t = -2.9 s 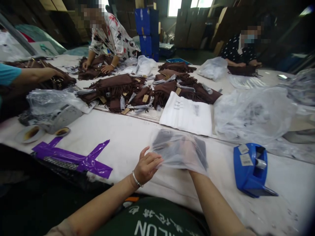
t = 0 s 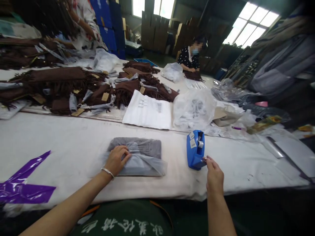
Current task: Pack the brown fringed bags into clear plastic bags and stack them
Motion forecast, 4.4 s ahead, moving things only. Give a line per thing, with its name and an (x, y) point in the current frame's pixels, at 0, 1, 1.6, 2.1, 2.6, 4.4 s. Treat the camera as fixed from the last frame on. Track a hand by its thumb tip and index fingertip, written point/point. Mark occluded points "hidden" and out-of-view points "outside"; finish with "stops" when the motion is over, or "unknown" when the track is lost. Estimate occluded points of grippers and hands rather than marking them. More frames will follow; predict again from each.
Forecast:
brown fringed bag in clear plastic bag: (135, 156) (136, 157) (134, 157) (132, 159) (132, 162) (259, 163)
left hand: (131, 155)/(128, 156) (130, 156)/(127, 157) (129, 156)/(126, 156) (115, 159)/(114, 155) (109, 157)/(108, 158) (107, 155)/(106, 154)

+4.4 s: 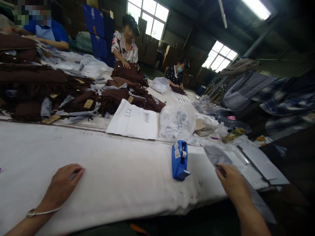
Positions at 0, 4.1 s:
left hand: (82, 171)/(82, 170) (69, 101)/(85, 104)
right hand: (221, 173)/(222, 167) (135, 132)/(138, 125)

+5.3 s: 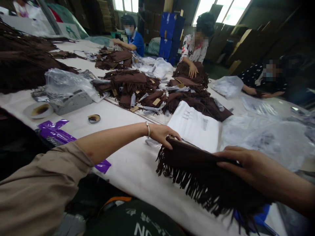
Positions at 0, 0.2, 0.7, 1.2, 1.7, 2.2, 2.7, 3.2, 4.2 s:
brown fringed bag: (209, 174) (203, 144) (184, 176) (181, 179) (180, 184) (180, 185) (179, 183) (180, 186) (174, 194)
left hand: (170, 148)/(181, 143) (177, 126)/(185, 124) (149, 175)/(159, 173) (137, 182)/(145, 176) (136, 165)/(142, 158) (142, 144)/(147, 145) (116, 158)/(122, 155) (114, 180)/(119, 169) (125, 185)/(134, 172)

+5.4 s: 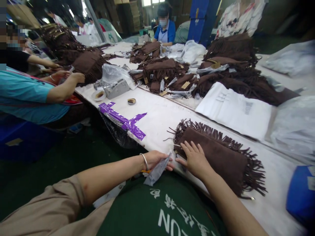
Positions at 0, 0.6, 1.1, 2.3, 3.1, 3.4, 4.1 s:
brown fringed bag: (216, 157) (215, 154) (214, 154) (214, 148) (216, 152) (216, 150) (216, 148)
left hand: (171, 154)/(172, 160) (186, 155)/(188, 163) (182, 160)/(182, 164) (181, 135)/(187, 139) (204, 152)/(207, 142) (181, 127)/(184, 132) (189, 115)/(193, 116)
right hand: (179, 158)/(182, 142) (196, 155)/(192, 155) (199, 153)/(193, 151) (206, 161)/(193, 147) (197, 167)/(191, 156) (200, 168)/(191, 154) (202, 168)/(192, 154)

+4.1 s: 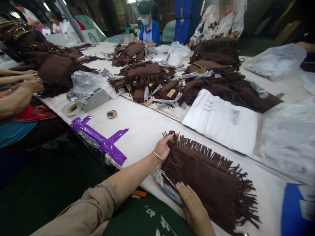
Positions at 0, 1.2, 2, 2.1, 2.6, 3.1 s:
brown fringed bag: (205, 181) (208, 179) (202, 175) (195, 173) (202, 177) (202, 170)
left hand: (174, 137)/(178, 136) (218, 218)/(242, 221) (222, 230)/(239, 234) (214, 213)/(229, 216) (175, 134)/(175, 141) (201, 136)/(203, 148)
right hand: (191, 203)/(179, 188) outside/(234, 225) (228, 188)/(230, 173) (212, 184)/(220, 170) (269, 198)/(249, 191) (231, 151)/(217, 157)

